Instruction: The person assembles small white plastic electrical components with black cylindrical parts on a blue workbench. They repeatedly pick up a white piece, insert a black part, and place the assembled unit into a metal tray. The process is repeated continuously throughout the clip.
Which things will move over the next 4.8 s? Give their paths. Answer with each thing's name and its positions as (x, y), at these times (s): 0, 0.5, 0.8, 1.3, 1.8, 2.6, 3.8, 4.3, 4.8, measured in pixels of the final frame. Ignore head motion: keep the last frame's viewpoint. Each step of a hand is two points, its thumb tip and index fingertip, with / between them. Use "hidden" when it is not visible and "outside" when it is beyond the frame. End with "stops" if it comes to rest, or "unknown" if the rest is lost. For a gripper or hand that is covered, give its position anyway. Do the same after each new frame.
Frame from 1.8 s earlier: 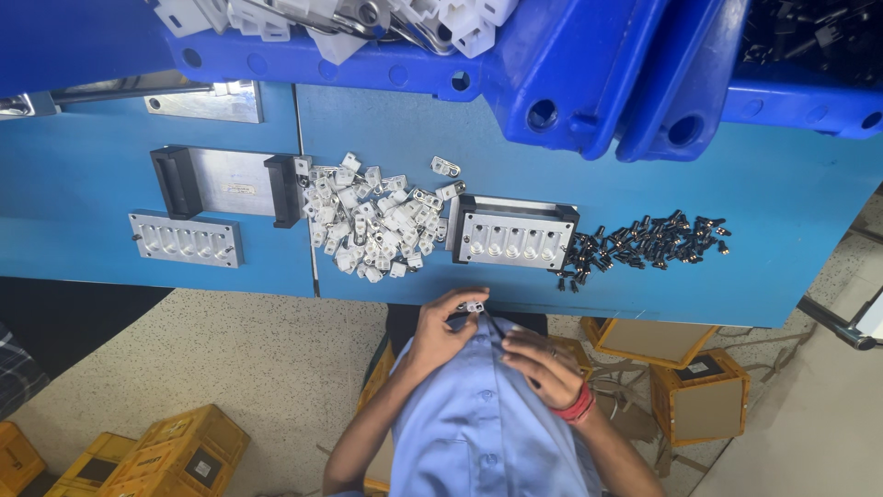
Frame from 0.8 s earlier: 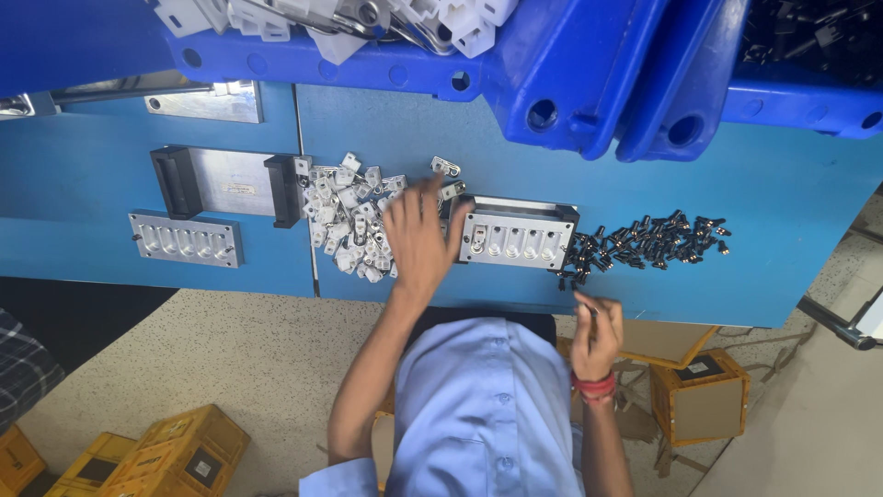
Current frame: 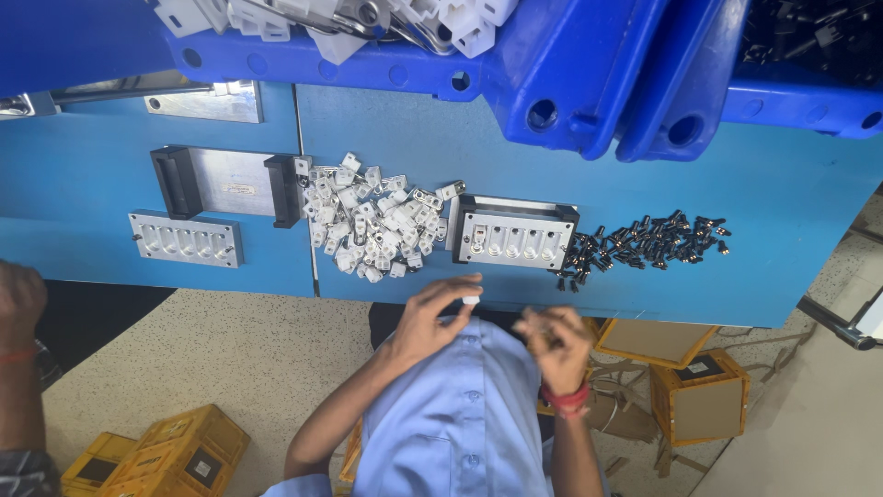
thin black screwdriver: hidden hidden (507, 342) (518, 330) (590, 335) (557, 325) (531, 340) (511, 335) (490, 329)
white plastic component: (470, 298) (479, 318) (489, 319) (491, 280) (496, 241) stops
white plastic component: (450, 191) (450, 191) (450, 191) (450, 191) (446, 212) (439, 248) (498, 329) (478, 312) (473, 308)
left hand: (471, 308)/(476, 291) (481, 325)/(493, 303) (489, 325)/(502, 303) (494, 291)/(493, 267) (467, 215)/(455, 186) (438, 249)/(439, 239) (487, 335)/(509, 310) (481, 317)/(494, 298) (476, 315)/(488, 295)
right hand: (526, 321)/(531, 309) (508, 322)/(507, 311) (516, 381)/(513, 368) (515, 363)/(524, 358) (578, 320)/(576, 315) (535, 309)/(539, 301) (506, 339)/(516, 325) (516, 341)/(511, 331) (502, 365)/(497, 354)

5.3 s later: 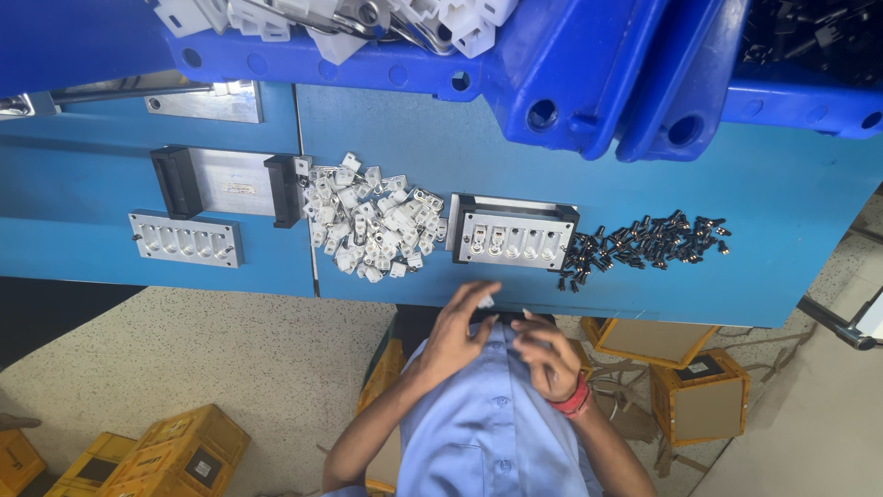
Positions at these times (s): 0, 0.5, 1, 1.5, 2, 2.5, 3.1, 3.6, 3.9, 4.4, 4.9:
thin black screwdriver: (531, 318) (567, 309) (601, 300) (579, 318) (524, 333) (502, 329) (543, 315) (576, 304) (594, 298) (567, 302) (525, 321)
white plastic component: (486, 301) (519, 256) (517, 241) stops
white plastic component: hidden hidden (422, 259) (499, 304) (483, 312) (486, 308) (490, 301) (537, 243) stops
white plastic component: hidden hidden hidden hidden hidden hidden hidden hidden (395, 237) (493, 305) (480, 309)
left hand: (496, 323)/(502, 285) (423, 251)/(395, 236) (429, 266)/(417, 255) (499, 315)/(508, 291) (489, 322)/(498, 299) (489, 318)/(499, 295) (498, 332)/(506, 291) (418, 226)/(394, 206) (412, 248)/(400, 237) (498, 314)/(504, 294) (481, 317)/(495, 299)
right hand: (517, 346)/(514, 335) (510, 269)/(524, 246) (581, 287)/(589, 275) (555, 301)/(559, 291) (504, 321)/(505, 310) (512, 363)/(508, 350) (515, 342)/(516, 328) (529, 257)/(545, 235) (571, 278)/(579, 262) (548, 292)/(558, 286) (498, 312)/(506, 304)

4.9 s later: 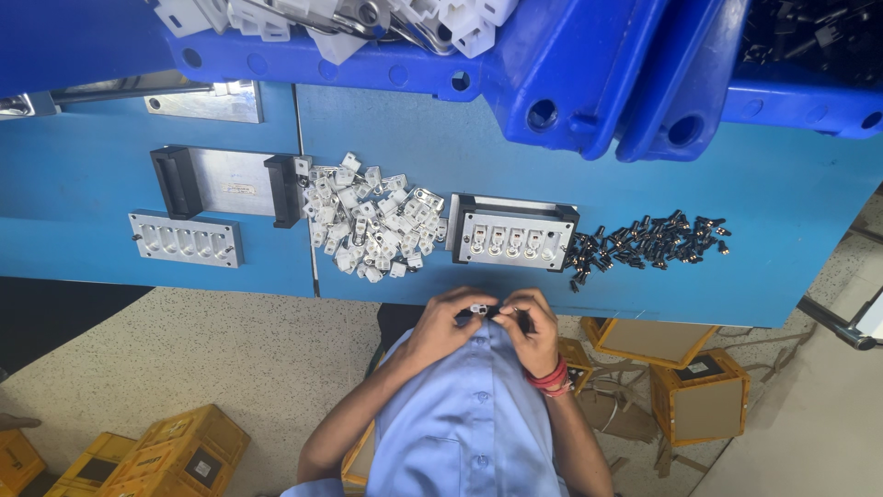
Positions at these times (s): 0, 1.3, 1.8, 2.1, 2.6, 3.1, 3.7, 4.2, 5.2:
metal tray with five slots: (515, 240) (515, 240) (515, 240) (517, 242) (236, 221) (219, 190) stops
metal tray with five slots: (186, 240) (186, 240) (186, 240) (186, 240) (186, 240) (186, 240) (404, 322) (519, 241) (516, 240)
thin black screwdriver: (524, 322) hidden (576, 273) (558, 298) (552, 289) (551, 289) (549, 291) (556, 300) (545, 331)
white plastic component: (479, 309) (516, 299) (553, 245) hidden hidden hidden hidden hidden hidden
left hand: (481, 317)/(494, 299) (495, 347)/(494, 282) (482, 299)/(487, 274) (503, 263)/(503, 254) (228, 237)/(235, 216) (203, 261)/(190, 229) (392, 346)/(393, 294) (511, 270)/(527, 208) (481, 310)/(479, 296)
right hand: (497, 312)/(505, 304) (509, 310)/(523, 289) (546, 269)/(573, 245) (544, 287)/(547, 279) (540, 275)/(542, 270) (540, 274)/(542, 269) (537, 275)/(539, 271) (545, 286)/(542, 278) (518, 322)/(526, 319)

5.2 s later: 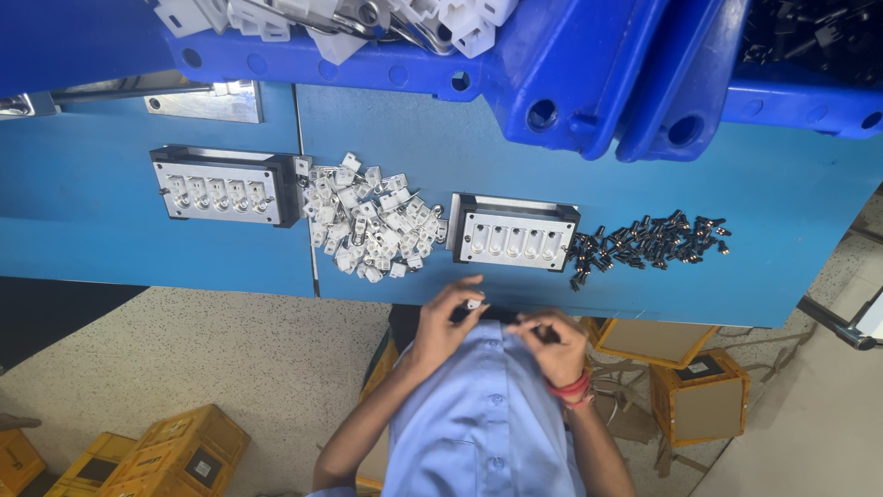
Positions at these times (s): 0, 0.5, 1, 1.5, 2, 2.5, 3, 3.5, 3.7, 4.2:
thin black screwdriver: (545, 333) hidden hidden hidden (600, 325) (583, 307) (532, 325) (492, 334) hidden hidden
white plastic component: (473, 304) (481, 318) (473, 314) (480, 234) stops
white plastic component: hidden hidden hidden hidden hidden (441, 279) (459, 294) (478, 310) (476, 310) (496, 314)
left hand: (481, 311)/(478, 297) (484, 324)/(494, 305) (476, 320)/(487, 301) (486, 254)/(479, 225) (446, 250)/(445, 228) (451, 285)/(448, 283) (498, 331)/(511, 310) (481, 318)/(491, 297) (479, 322)/(489, 300) (475, 342)/(467, 295)
right hand: (518, 323)/(526, 321) (510, 324)/(512, 316) (493, 364)/(489, 353) (533, 352)/(541, 347) (590, 314)/(591, 303) (565, 296)/(578, 292) (503, 327)/(518, 314) (507, 364)/(503, 356) (496, 349)/(493, 338) (490, 325)/(500, 302)

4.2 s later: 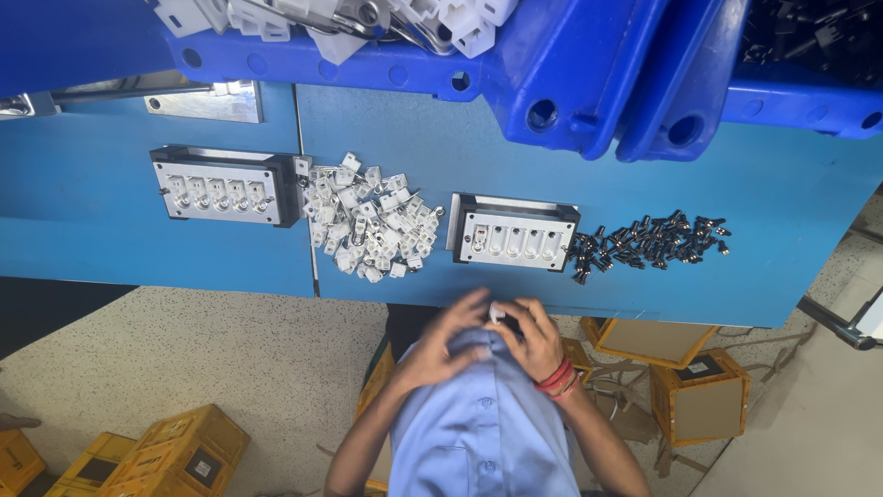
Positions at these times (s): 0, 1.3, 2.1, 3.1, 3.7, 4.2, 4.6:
white plastic component: (497, 313) (498, 239) stops
white plastic component: hidden (442, 286) (476, 314) (518, 258) (516, 242) stops
white plastic component: hidden (441, 261) (441, 261) (441, 261) (454, 285) (487, 308) (484, 317)
left hand: (476, 342)/(468, 294) (449, 301)/(447, 292) (475, 319)/(486, 296) (440, 287)/(449, 266) (457, 290)/(459, 279) (488, 318)/(500, 298) (487, 323)/(497, 302)
right hand: (491, 325)/(501, 301) (567, 298)/(575, 291) (515, 342)/(506, 333) (508, 274)/(522, 250) (581, 291)/(589, 283) (521, 337)/(524, 327) (520, 326)/(514, 314)

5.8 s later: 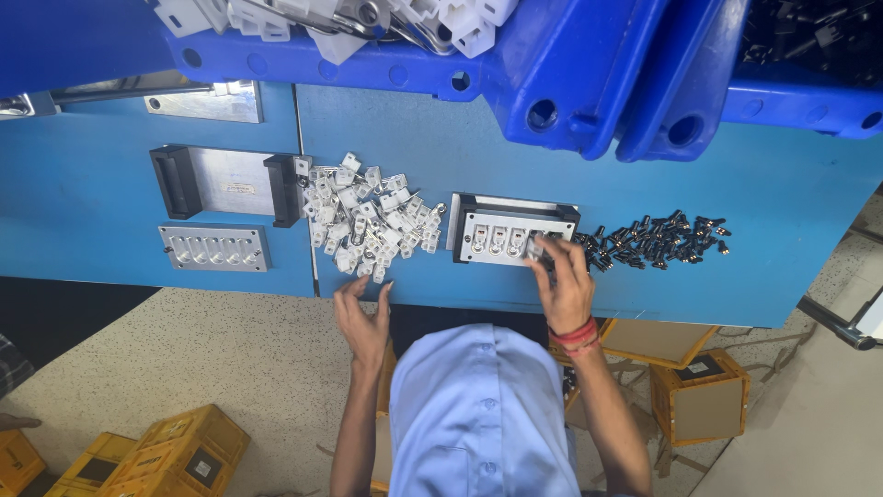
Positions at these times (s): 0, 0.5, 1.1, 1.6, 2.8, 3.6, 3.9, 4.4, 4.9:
thin black screwdriver: hidden (622, 294) (574, 323) hidden hidden (620, 286) (608, 294) (555, 337) hidden
white plastic component: (379, 273) (405, 280) (477, 306) (485, 319) (538, 300) (554, 244) stops
white plastic component: hidden hidden hidden hidden hidden (351, 288) (425, 292) (487, 309) (482, 315)
left hand: (388, 287)/(367, 280) (402, 288)/(395, 280) (481, 317)/(485, 293) (489, 326)/(496, 305) (388, 279)/(362, 271) (340, 292)/(345, 272) (429, 299)/(431, 279) (489, 317)/(496, 297) (485, 321)/(495, 299)
right hand: (528, 263)/(541, 239) (604, 280)/(609, 271) (555, 309)/(556, 304) (514, 322)/(513, 313) (525, 309)/(541, 289) (598, 270)/(608, 258) (591, 278)/(603, 272) (530, 332)/(536, 324) (516, 315)/(512, 306)

